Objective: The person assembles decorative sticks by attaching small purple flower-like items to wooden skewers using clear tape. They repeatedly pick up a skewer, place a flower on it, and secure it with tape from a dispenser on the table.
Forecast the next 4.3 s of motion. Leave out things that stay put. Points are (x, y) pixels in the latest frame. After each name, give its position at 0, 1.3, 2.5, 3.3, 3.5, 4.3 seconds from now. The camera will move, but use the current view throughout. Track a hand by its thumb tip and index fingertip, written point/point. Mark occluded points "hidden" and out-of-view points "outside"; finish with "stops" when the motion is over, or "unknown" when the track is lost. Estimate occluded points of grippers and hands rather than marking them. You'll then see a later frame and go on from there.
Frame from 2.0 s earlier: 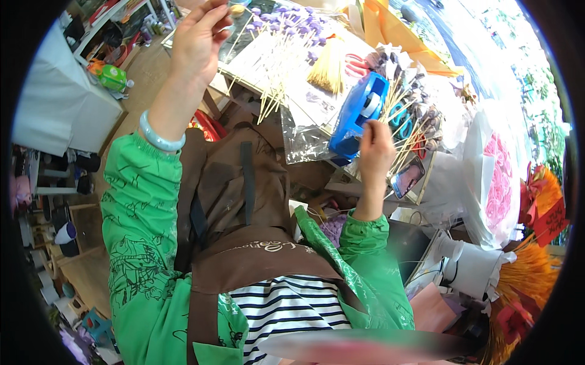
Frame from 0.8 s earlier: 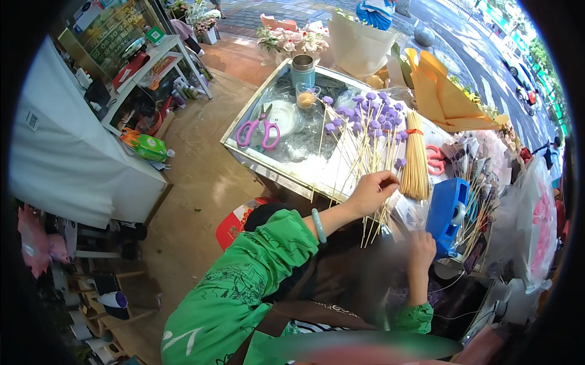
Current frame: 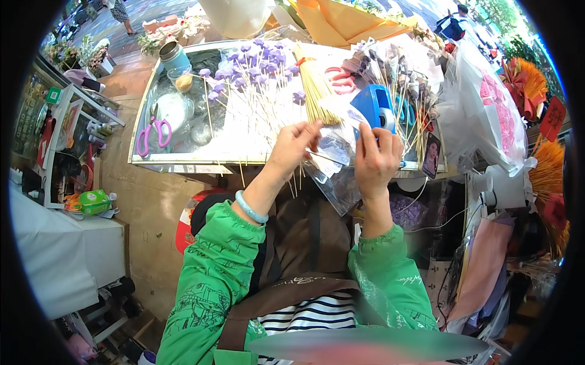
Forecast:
purple 5-yuan banknote: (340, 128) (317, 138) (338, 143) (289, 98) (274, 100) (311, 109)
left hand: (321, 125)/(323, 139) (310, 137)/(312, 136) (319, 149)/(323, 140) (278, 112)/(280, 109) (265, 109)/(269, 107) (293, 123)/(295, 117)
right hand: (359, 138)/(358, 126) (345, 163)/(350, 144) (360, 151)/(354, 145) (320, 120)/(317, 126) (301, 129)/(307, 133) (400, 101)/(396, 100)

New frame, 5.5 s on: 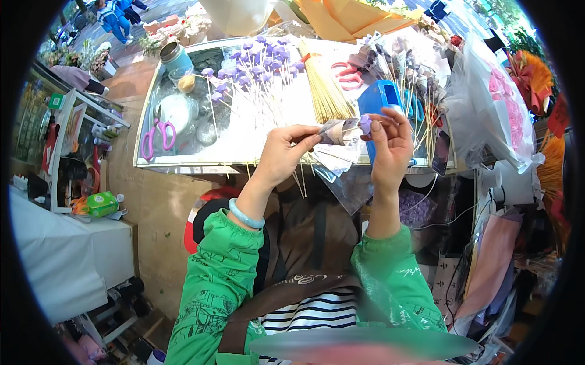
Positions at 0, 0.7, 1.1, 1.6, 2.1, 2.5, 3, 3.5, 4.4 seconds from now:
purple 5-yuan banknote: (338, 132) (341, 134) (345, 139) (345, 138) (346, 139) (347, 143) (342, 137) (337, 128) (349, 134)
wooden skewer with purple flower: (352, 127) (350, 127) (358, 127) (358, 125) (360, 129) (363, 132) (353, 132) (339, 126) (351, 135)
left hand: (316, 139)/(320, 132) (322, 142)/(324, 134) (326, 145)/(329, 137) (326, 145)/(328, 136) (326, 146)/(328, 139) (328, 148)/(330, 141) (324, 144)/(326, 139) (322, 138)/(318, 133) (331, 156)/(330, 149)
right hand: (376, 123)/(382, 111) (352, 133)/(372, 116) (360, 131)/(377, 118) (363, 128)/(375, 119) (363, 134)/(378, 123) (367, 136)/(379, 128) (365, 138)/(370, 130) (355, 146)/(356, 142) (337, 154)/(337, 156)

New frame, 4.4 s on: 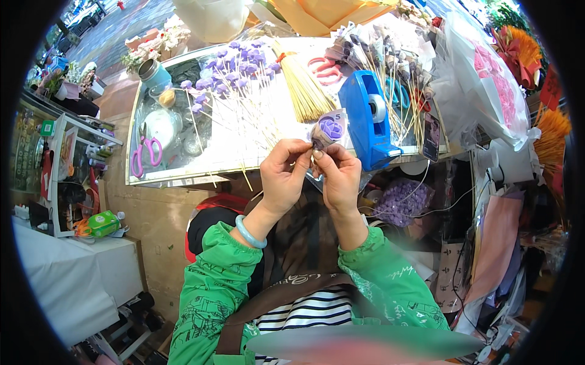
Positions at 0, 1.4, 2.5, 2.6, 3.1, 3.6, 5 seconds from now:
purple 5-yuan banknote: (327, 130) (354, 142) (327, 116) (332, 120) (328, 126) (333, 127) (334, 134)
wooden skewer with purple flower: (329, 131) (349, 144) (322, 120) (327, 124) (323, 131) (327, 132) (325, 142)
strip of clear tape: hidden hidden hidden hidden (415, 147) (403, 158) (317, 155)
left hand: (310, 156)/(309, 149) (330, 164)/(329, 154) (314, 139)/(313, 135) (316, 143)/(315, 138) (312, 150)/(312, 144) (313, 149)/(314, 144) (312, 160)/(315, 149)
right hand: (317, 152)/(318, 154) (372, 132)/(361, 130) (402, 126)/(398, 117) (395, 115)/(393, 103) (422, 148)/(421, 136) (402, 166)/(402, 165) (319, 154)/(319, 150)

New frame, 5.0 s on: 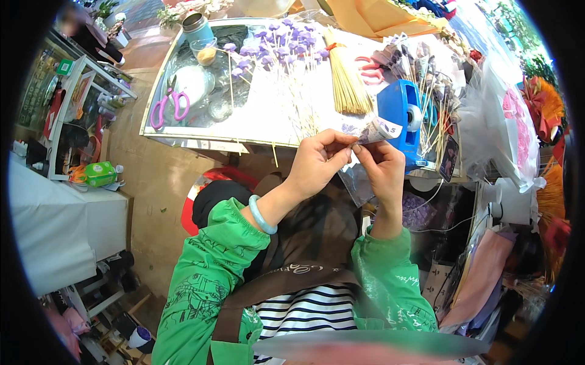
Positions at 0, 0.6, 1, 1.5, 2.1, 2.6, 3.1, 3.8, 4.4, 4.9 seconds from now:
purple 5-yuan banknote: (376, 130) (381, 200) (375, 149) (371, 135) (371, 220) (383, 140) (393, 153) (401, 148) (376, 132) (378, 133)
wooden skewer with purple flower: (366, 136) (373, 194) (364, 150) (359, 138) (366, 216) (375, 143) (394, 153) (390, 150) (370, 138) (378, 132)
strip of clear tape: (356, 146) (352, 149) (348, 151) (344, 154) (353, 155) (361, 156) (370, 162) hidden hidden hidden
left hand: (350, 150)/(354, 140) (355, 194)/(357, 189) (356, 160)/(353, 153) (348, 140)/(349, 138) (355, 206)/(356, 201) (355, 151)/(353, 146) (364, 158)/(362, 144) (364, 159)/(365, 156) (358, 148)/(356, 144) (363, 156)/(360, 146)
right hand: (357, 146)/(357, 142) (371, 189)/(368, 181) (366, 160)/(367, 158) (335, 168)/(332, 159) (371, 202)/(371, 197) (358, 165)/(361, 154) (372, 159)/(372, 153) (372, 158)/(369, 151) (355, 155)/(351, 152) (354, 156)/(352, 159)

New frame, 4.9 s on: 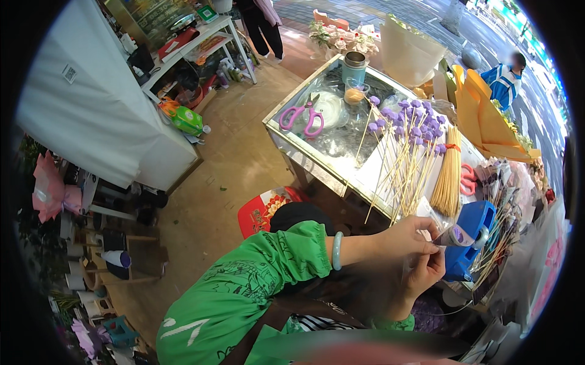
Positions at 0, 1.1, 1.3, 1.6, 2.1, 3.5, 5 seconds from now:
purple 5-yuan banknote: (454, 237) (457, 248) (457, 239) (455, 244) (451, 231) (452, 228) (440, 214)
wooden skewer with purple flower: (455, 236) (457, 250) (457, 237) (449, 244) (444, 234) (445, 231) (428, 220)
left hand: (436, 249)/(437, 241) (436, 257)/(444, 252) (436, 250)/(439, 241) (436, 246)/(441, 246) (435, 242)/(436, 239) (434, 239)/(437, 240) (420, 220)/(422, 224)
right hand: (429, 246)/(425, 248) (431, 252)/(430, 245) (430, 247)/(429, 240) (428, 249)/(426, 244) (428, 242)/(425, 235) (426, 241)/(421, 237) (416, 229)/(413, 226)

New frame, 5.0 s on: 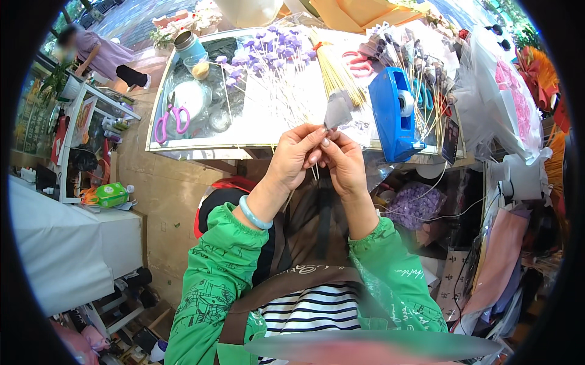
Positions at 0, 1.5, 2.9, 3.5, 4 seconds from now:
purple 5-yuan banknote: (337, 110) (340, 111) (360, 139) (362, 140) (347, 123)
wooden skewer with purple flower: (330, 123) (340, 114) (358, 138) (360, 139) (345, 126)
strip of clear tape: hidden (347, 139) (342, 157) (342, 155) hidden
left hand: (319, 129)/(327, 131) (324, 133)/(328, 140) (335, 151)/(342, 160) (336, 153)/(345, 160) (329, 146)/(341, 148)
right hand: (325, 139)/(320, 138) (361, 143)/(360, 140) (345, 162)/(343, 137) (342, 158)/(344, 140) (336, 164)/(340, 136)

